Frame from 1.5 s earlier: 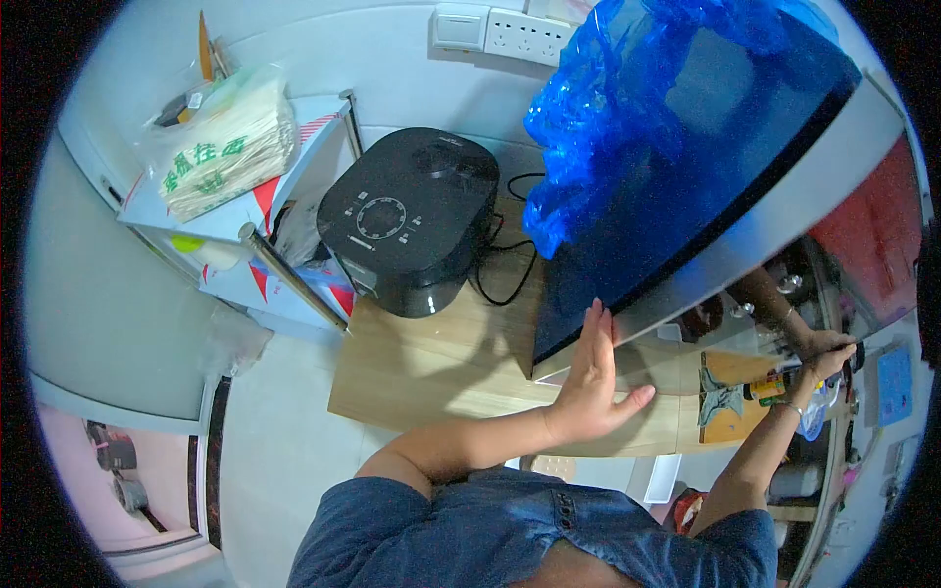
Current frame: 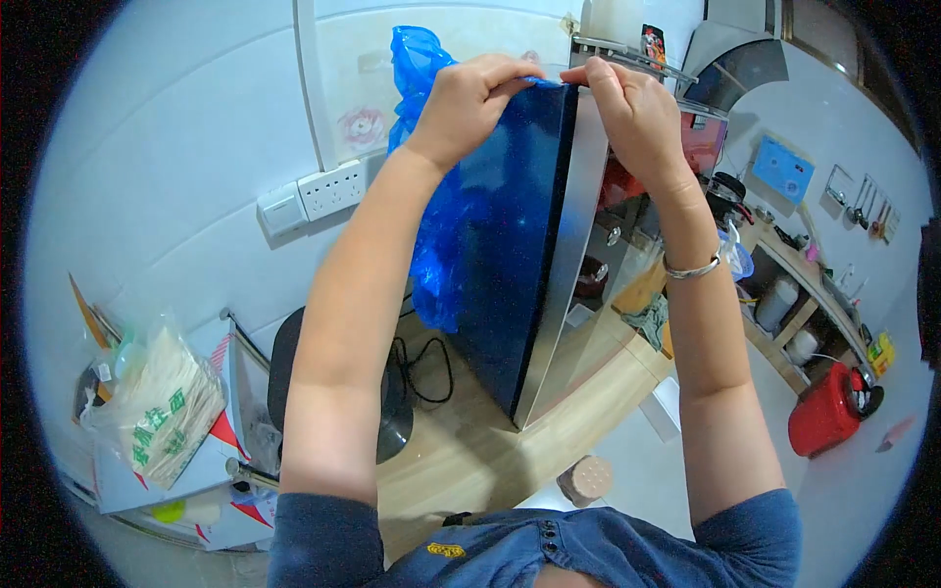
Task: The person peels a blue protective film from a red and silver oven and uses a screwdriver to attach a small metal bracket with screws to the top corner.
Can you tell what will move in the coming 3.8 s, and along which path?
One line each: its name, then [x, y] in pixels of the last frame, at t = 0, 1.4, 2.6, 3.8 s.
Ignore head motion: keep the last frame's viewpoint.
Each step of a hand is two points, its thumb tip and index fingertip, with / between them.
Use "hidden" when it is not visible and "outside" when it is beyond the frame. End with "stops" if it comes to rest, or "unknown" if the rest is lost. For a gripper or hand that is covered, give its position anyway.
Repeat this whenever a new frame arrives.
blue protective film: [448, 198] [450, 202] [429, 184] [429, 206]
left hand: [525, 85]/[545, 74] [543, 113]/[535, 78] [565, 85]/[566, 78] [558, 87]/[547, 84]
right hand: [590, 65]/[568, 78] [583, 91]/[576, 78] [598, 90]/[596, 90] [592, 91]/[595, 98]

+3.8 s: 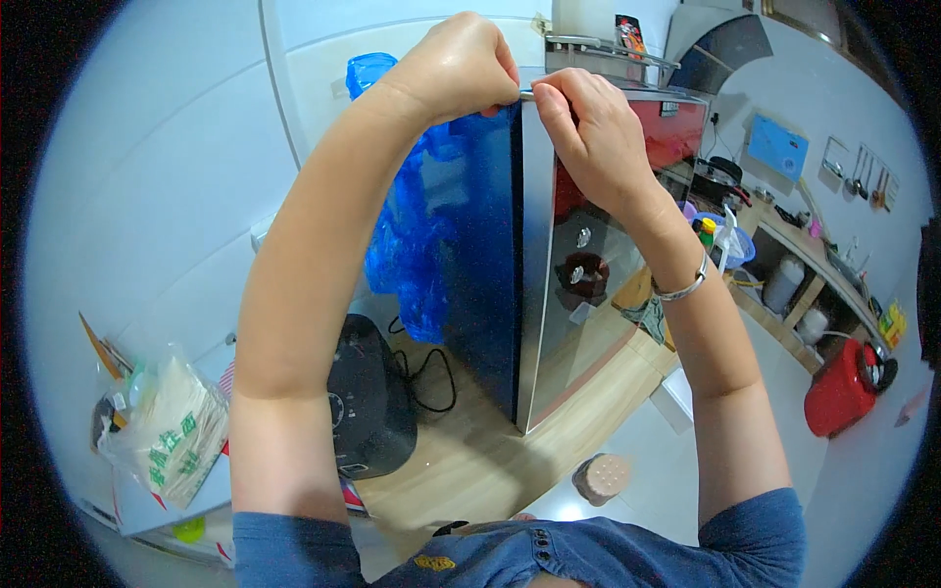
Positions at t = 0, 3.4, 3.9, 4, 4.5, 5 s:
blue protective film: [412, 220] hidden [390, 231] [395, 230] [404, 213] [406, 113]

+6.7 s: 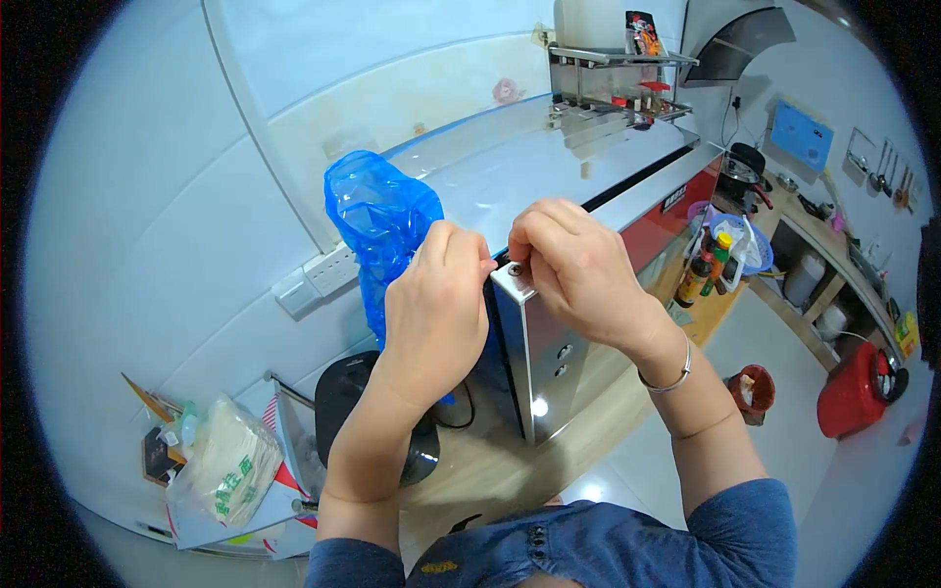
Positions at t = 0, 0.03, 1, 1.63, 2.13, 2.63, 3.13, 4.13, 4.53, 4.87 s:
blue protective film: [385, 228] [384, 228] [385, 230] [385, 243] [386, 243] [378, 241] [381, 247] [379, 267] [379, 265] [379, 257]
left hand: [484, 260]/[478, 259] [483, 261]/[476, 260] [479, 272]/[479, 257] [481, 273]/[484, 258] [482, 271]/[480, 262] [482, 261]/[477, 261] [482, 264]/[479, 267] [478, 295]/[471, 282] [495, 272]/[485, 247] [489, 269]/[489, 263]
right hand: [531, 251]/[526, 250] [529, 252]/[525, 250] [505, 307]/[526, 274] [518, 235]/[513, 240] [505, 232]/[504, 242] [511, 243]/[501, 246] [503, 259]/[497, 254] [534, 237]/[517, 244] [532, 239]/[511, 240] [535, 239]/[520, 241]

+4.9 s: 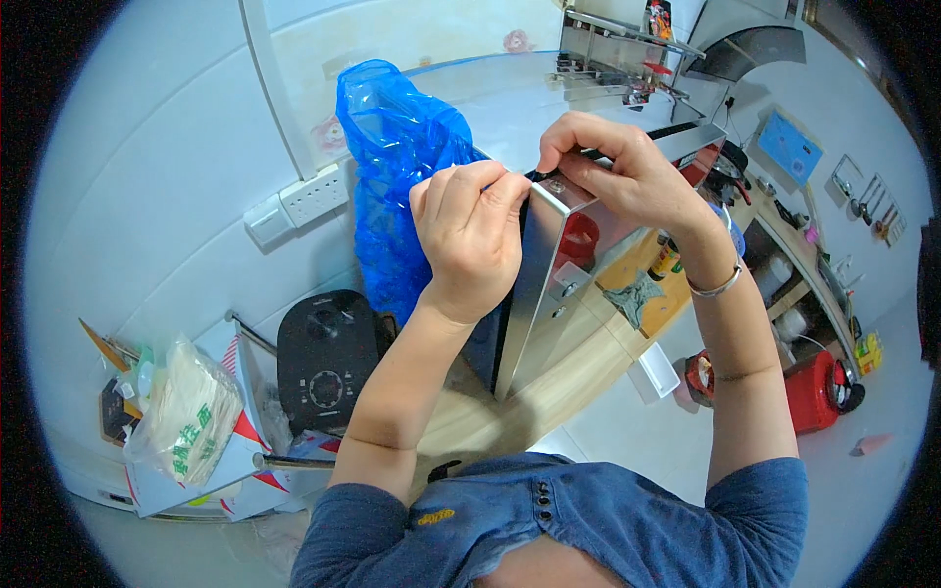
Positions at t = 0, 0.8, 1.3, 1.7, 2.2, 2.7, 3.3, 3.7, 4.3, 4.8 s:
left hand: [517, 190]/[524, 181] [494, 223]/[483, 218] [499, 214]/[503, 202] [485, 237]/[489, 229] [499, 235]/[500, 210] [490, 248]/[484, 241] [504, 261]/[504, 224] [494, 258]/[484, 250] [485, 256]/[483, 249] [484, 261]/[485, 253]
right hand: [567, 168]/[553, 167] [570, 170]/[555, 168] [574, 167]/[559, 166] [576, 167]/[570, 173] [573, 164]/[566, 175] [581, 166]/[564, 171] [582, 167]/[568, 170] [585, 164]/[577, 174] [578, 218]/[573, 191] [523, 297]/[508, 244]

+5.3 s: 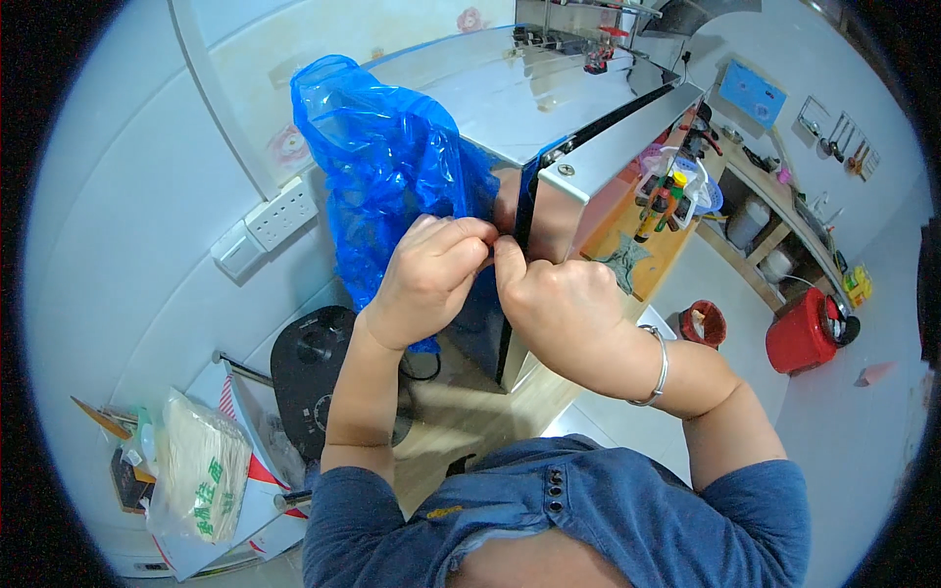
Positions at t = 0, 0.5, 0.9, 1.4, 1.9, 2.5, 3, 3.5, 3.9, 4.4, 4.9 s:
blue protective film: [390, 169] [390, 177] [386, 174] [379, 168] [361, 162] [363, 155] [392, 187] stops
left hand: [483, 262]/[481, 257] [505, 256]/[494, 239] [492, 223]/[485, 211] [508, 202]/[518, 179] [501, 160]/[491, 163] [510, 119]/[498, 123] [562, 88]/[556, 84] [545, 106]/[547, 102] [560, 115]/[555, 119] [502, 344]/[509, 298] [437, 396]/[438, 383]
right hand: [515, 273]/[517, 270] [566, 208]/[582, 163] [551, 211]/[554, 153] [556, 209]/[553, 155] [560, 221]/[568, 171] [530, 159]/[521, 144] [571, 115]/[564, 109] [598, 97]/[593, 102] [653, 68]/[638, 75] [530, 344]/[520, 322] [449, 392]/[434, 389]

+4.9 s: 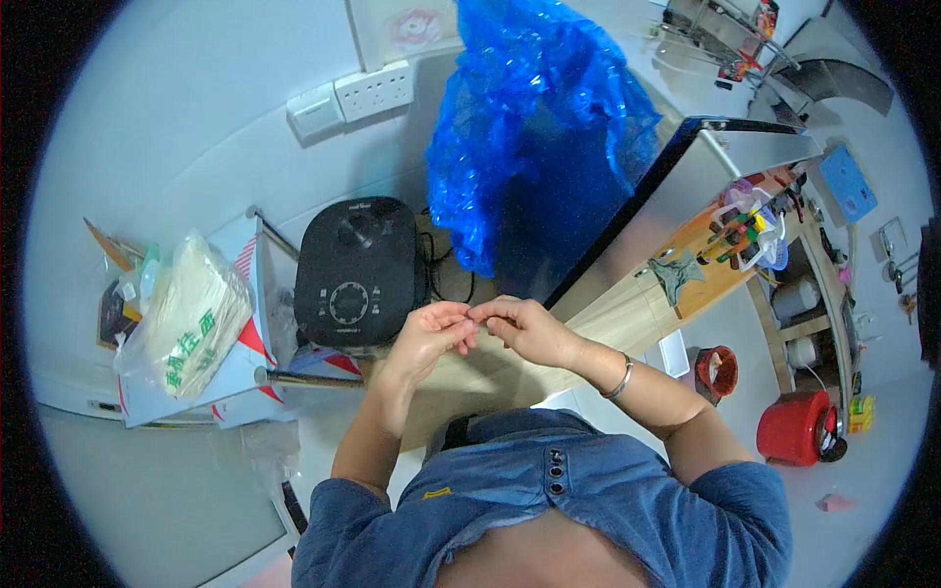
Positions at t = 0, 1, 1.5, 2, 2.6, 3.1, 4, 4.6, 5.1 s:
blue protective film: [529, 118] [529, 118] [529, 118] [529, 118] [528, 84] [524, 86] [523, 81] [524, 76] [519, 69]
left hand: [469, 325]/[475, 313] [423, 368]/[425, 366] [604, 206]/[625, 182] [636, 155]/[663, 129] [638, 158]/[660, 135] [645, 160]/[662, 140] [644, 156]/[661, 136] [647, 148]/[663, 133] [650, 137]/[657, 133]
right hand: [485, 326]/[470, 317] [496, 368]/[492, 365] [696, 218]/[727, 181] [675, 196]/[715, 157] [675, 201]/[716, 162] [674, 202]/[718, 161] [672, 205]/[717, 162] stops

